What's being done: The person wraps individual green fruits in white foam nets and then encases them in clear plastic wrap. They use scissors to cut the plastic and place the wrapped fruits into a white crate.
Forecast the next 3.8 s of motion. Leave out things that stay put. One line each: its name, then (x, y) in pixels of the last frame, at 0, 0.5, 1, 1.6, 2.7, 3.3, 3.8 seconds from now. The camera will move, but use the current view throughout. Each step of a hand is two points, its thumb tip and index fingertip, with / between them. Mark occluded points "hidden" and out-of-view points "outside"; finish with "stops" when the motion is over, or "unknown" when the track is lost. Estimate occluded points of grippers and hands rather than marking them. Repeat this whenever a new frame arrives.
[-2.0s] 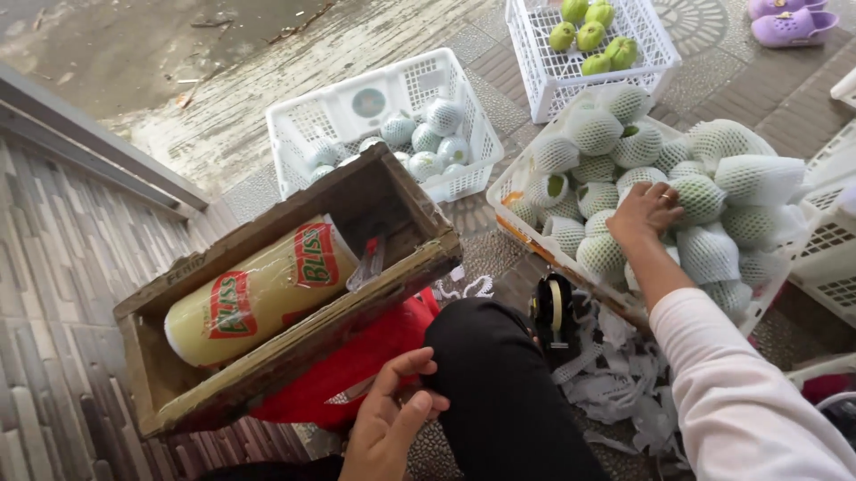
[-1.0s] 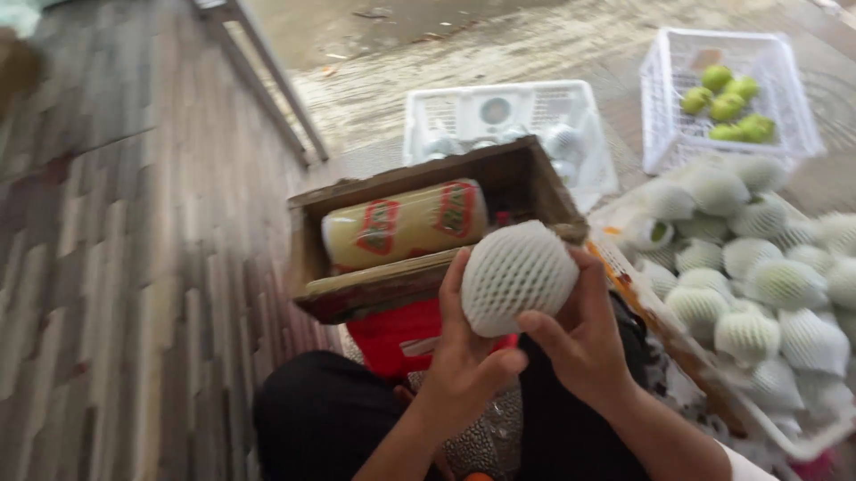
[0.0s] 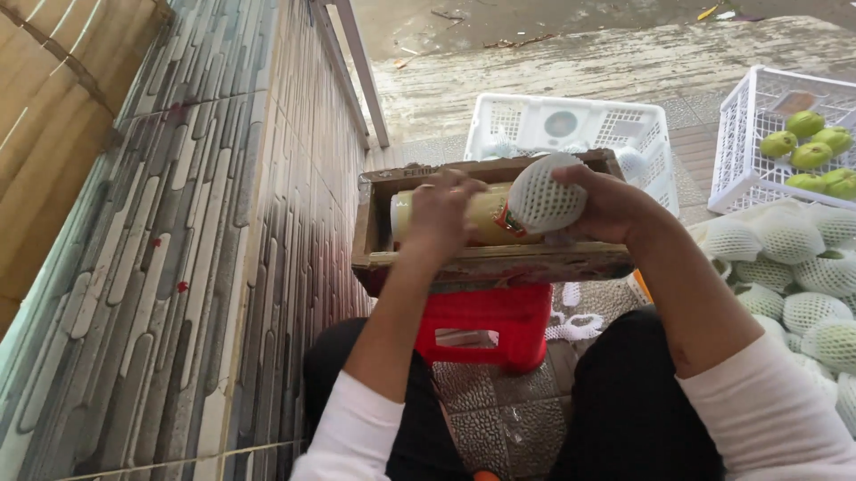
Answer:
green fruit in white foam net: (547, 194) (577, 190) (534, 213) (565, 189) (492, 209) (493, 200) (485, 205)
roll of plastic wrap: (479, 216) (484, 216) (467, 218) (469, 213) (455, 228) stops
left hand: (473, 230)/(482, 189) (517, 187)/(513, 183) (504, 206)/(505, 171) (429, 156)/(435, 156) (528, 106)/(536, 113) (520, 243)/(510, 241) (485, 227)/(470, 234)
right hand: (553, 176)/(537, 183) (581, 209)/(566, 176) (540, 225)/(519, 207) (584, 192)/(557, 182) (507, 181)/(496, 196) (565, 157)/(493, 191) (489, 206)/(488, 199)

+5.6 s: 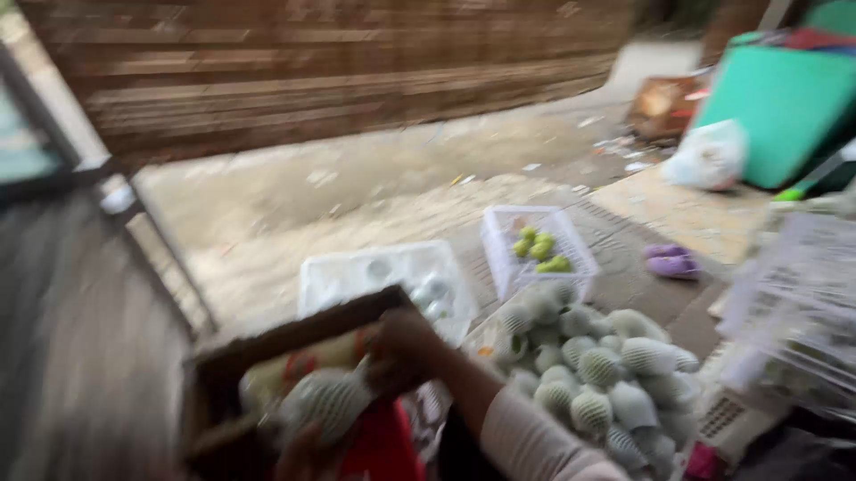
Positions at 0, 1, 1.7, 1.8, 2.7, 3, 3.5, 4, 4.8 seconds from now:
green fruit in white foam net: hidden (346, 453) (350, 457) (348, 456) (315, 469) (317, 467) (312, 469) outside (341, 456)
small cutter knife: hidden (359, 353) (285, 406) (291, 403) (401, 358) (434, 337) (433, 353) (430, 344) (404, 345)
right hand: (375, 343)/(391, 338) (356, 338)/(354, 360) (304, 405)/(288, 406) (311, 401)/(297, 402) (423, 353)/(421, 357) (455, 343)/(440, 350) (440, 356)/(436, 357) (441, 348)/(441, 351) (365, 464)/(344, 451)

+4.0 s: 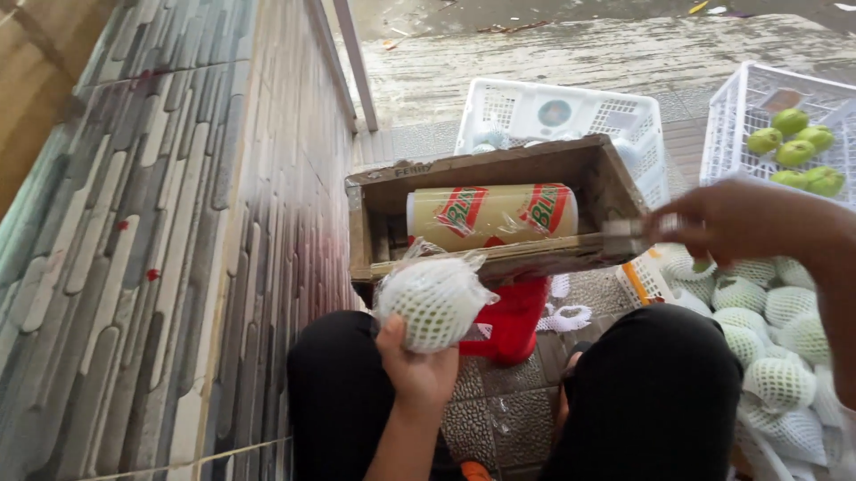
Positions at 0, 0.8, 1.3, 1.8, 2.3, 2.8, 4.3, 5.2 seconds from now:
green fruit in white foam net: (431, 303) (511, 314) (549, 306) (535, 318) (531, 342) (531, 345) (538, 379) (535, 356)
small cutter knife: (642, 227) (613, 218) stops
left hand: (399, 320)/(406, 271) (509, 349)/(477, 291) (506, 319)/(502, 319) (467, 298)/(468, 292) (510, 321)/(496, 312) (495, 299)/(492, 300) (507, 330)/(514, 328) (505, 322)/(513, 310)
right hand: (656, 238)/(646, 240) (536, 334)/(504, 302) (556, 316)/(535, 282) (513, 361)/(545, 281) (505, 384)/(525, 306) (509, 386)/(525, 310) (532, 412)/(516, 343) (524, 390)/(528, 313)

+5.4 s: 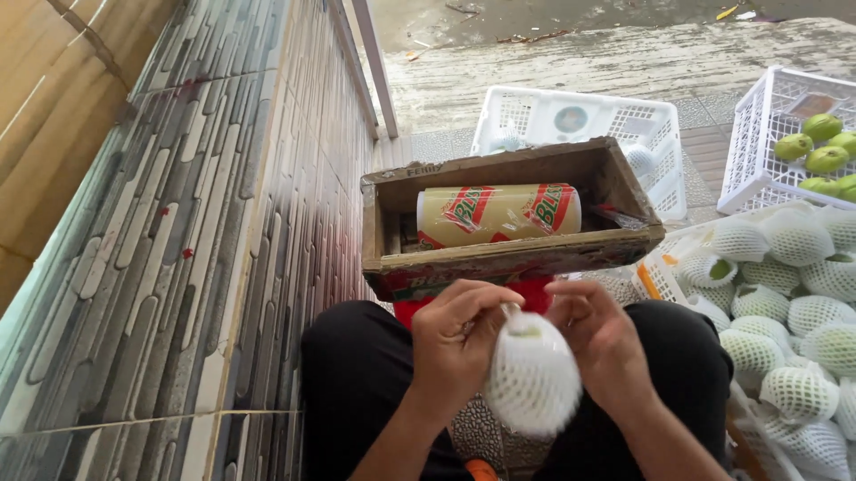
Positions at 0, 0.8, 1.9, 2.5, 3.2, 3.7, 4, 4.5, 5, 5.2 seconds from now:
green fruit in white foam net: (531, 371) (533, 361) (518, 354) (548, 415) (503, 346) (523, 316) (526, 319) (539, 345) (535, 335) (536, 338)
left hand: (505, 304)/(516, 298) (498, 305)/(511, 304) (493, 310)/(504, 308) (515, 340)/(525, 333) (481, 316)/(486, 308) (501, 316)/(507, 299) (509, 326)/(482, 300) (529, 343)/(533, 316) (522, 325)/(538, 311) (522, 327)/(540, 312)
right hand: (587, 359)/(541, 297) (573, 307)/(523, 322) (539, 316)/(527, 315) (568, 361)/(520, 328) (507, 378)/(502, 306) (498, 349)/(535, 289) (494, 355)/(546, 296) (591, 389)/(636, 314) (652, 406)/(643, 421) (638, 402)/(628, 409)

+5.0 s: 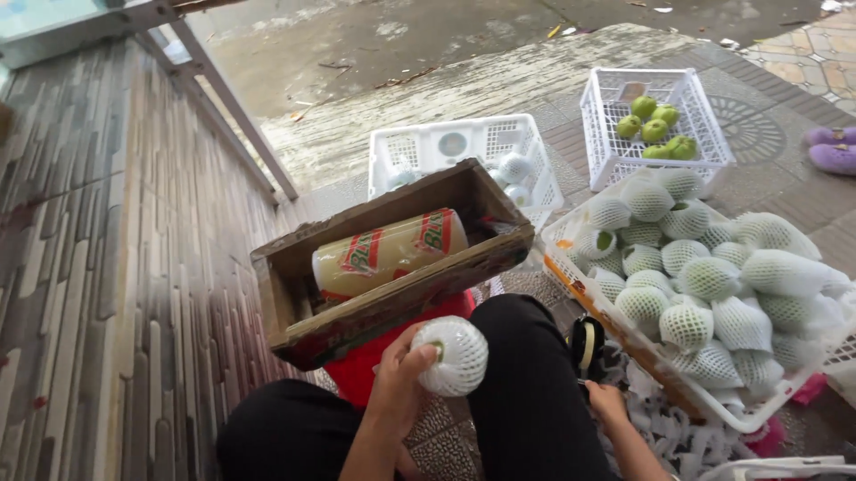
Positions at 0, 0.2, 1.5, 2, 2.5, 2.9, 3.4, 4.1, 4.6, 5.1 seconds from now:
green fruit in white foam net: (449, 355) (452, 358) (452, 364) (462, 367) stops
left hand: (433, 351)/(449, 331) (434, 352)/(451, 332) (439, 364)/(452, 333) (445, 367)/(455, 338) (441, 374)/(445, 338) (458, 373)/(454, 342) (446, 372)/(449, 339) (424, 375)/(441, 326) (442, 366)/(448, 330) (435, 361)/(445, 331)
right hand: (590, 380)/(588, 397) (579, 381)/(573, 391) (585, 373)/(575, 375) (595, 387)/(583, 406) (587, 400)/(588, 412) (481, 407)/(523, 422) (461, 376)/(500, 389) (469, 368)/(512, 379) (484, 376)/(518, 394) (495, 364)/(529, 378)

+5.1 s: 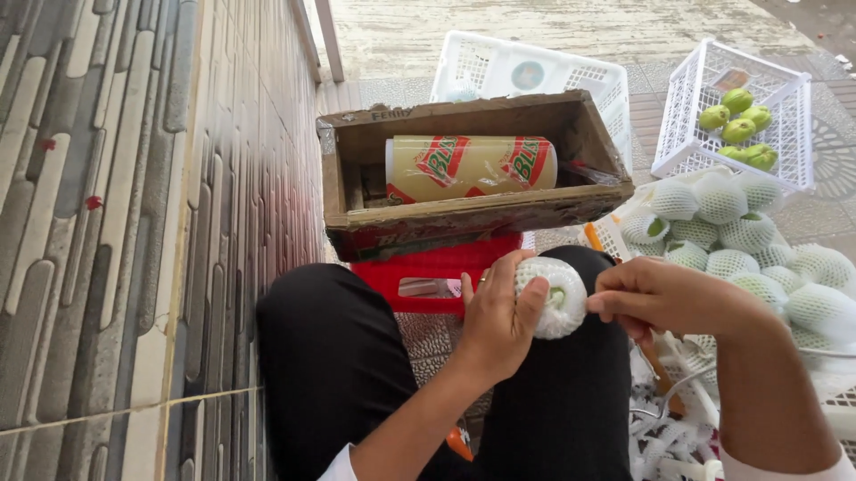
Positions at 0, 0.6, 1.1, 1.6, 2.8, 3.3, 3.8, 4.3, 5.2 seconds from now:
green fruit in white foam net: (551, 297) (556, 302) (560, 319) (566, 311) (572, 325) (582, 321) (577, 328) (582, 346) (543, 311)
left hand: (542, 281)/(535, 255) (579, 351)/(547, 253) (530, 304)/(527, 254) (543, 269)/(541, 262) (547, 297)/(548, 281) (530, 321)/(561, 302) (544, 297)/(540, 290) (543, 307)/(547, 294) (500, 262)/(518, 260)
right hand: (583, 304)/(617, 327) (593, 309)/(591, 324) (576, 374)/(546, 257) (558, 363)/(556, 262) (563, 376)/(555, 277) (583, 376)/(564, 272) (589, 380)/(552, 280) (608, 381)/(542, 294) (582, 288)/(518, 261)

